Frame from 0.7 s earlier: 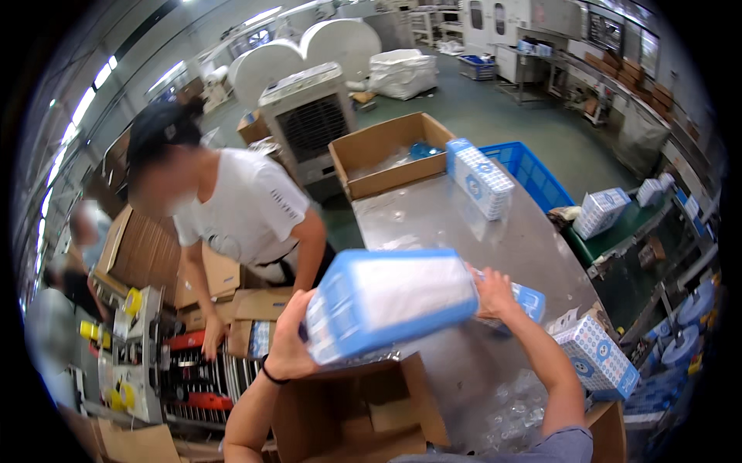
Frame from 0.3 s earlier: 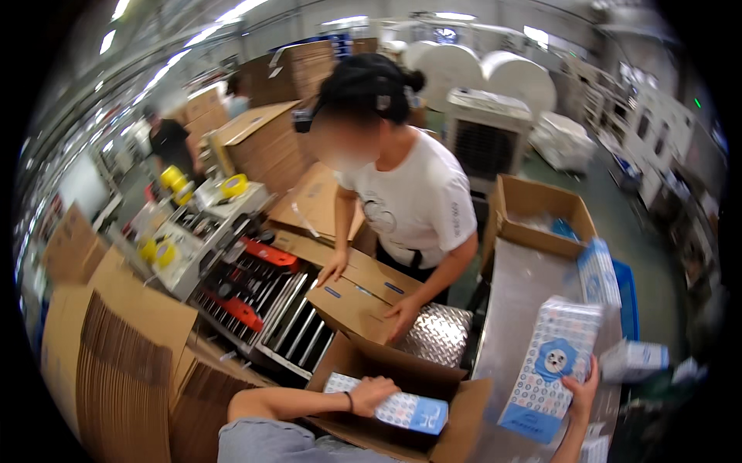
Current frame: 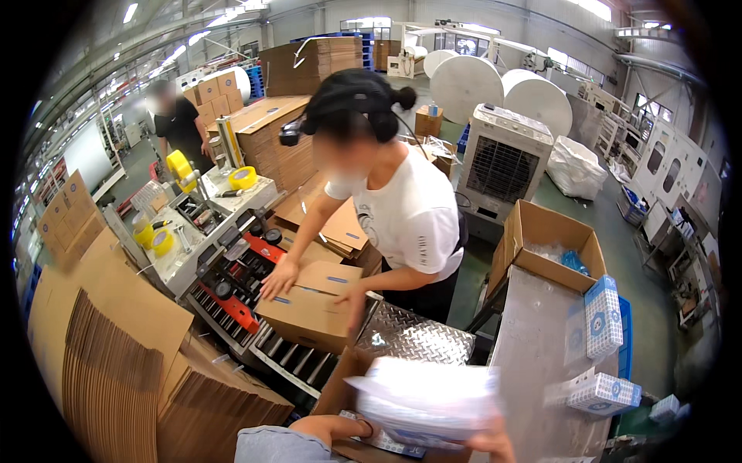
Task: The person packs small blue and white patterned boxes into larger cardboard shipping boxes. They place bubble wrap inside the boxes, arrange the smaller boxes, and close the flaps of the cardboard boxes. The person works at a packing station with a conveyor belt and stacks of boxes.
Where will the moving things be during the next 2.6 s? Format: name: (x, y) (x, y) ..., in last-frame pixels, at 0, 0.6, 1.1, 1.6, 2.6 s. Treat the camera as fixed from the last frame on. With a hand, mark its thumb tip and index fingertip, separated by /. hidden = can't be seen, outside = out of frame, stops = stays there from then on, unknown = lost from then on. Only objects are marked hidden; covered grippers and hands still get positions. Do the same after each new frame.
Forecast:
blue and white patterned pack: (388, 441) (402, 418) (405, 423) (405, 423) hidden
blue and white patterned pack: (427, 402) (403, 443) (403, 443) (403, 443) hidden
blue and white patterned pack: (603, 394) (603, 394) (570, 397) (555, 395) hidden
blue and white patterned pack: (664, 407) (664, 407) (664, 407) (621, 392) (415, 401)
left hand: (374, 436)/(383, 427) (385, 434)/(392, 428) (514, 421)/(538, 392) (537, 403)/(571, 374) (381, 435)/(393, 420)
right hand: (458, 423)/(467, 390) (454, 409)/(451, 402) (540, 407)/(553, 378) (573, 398)/(591, 371) (452, 437)/(443, 410)

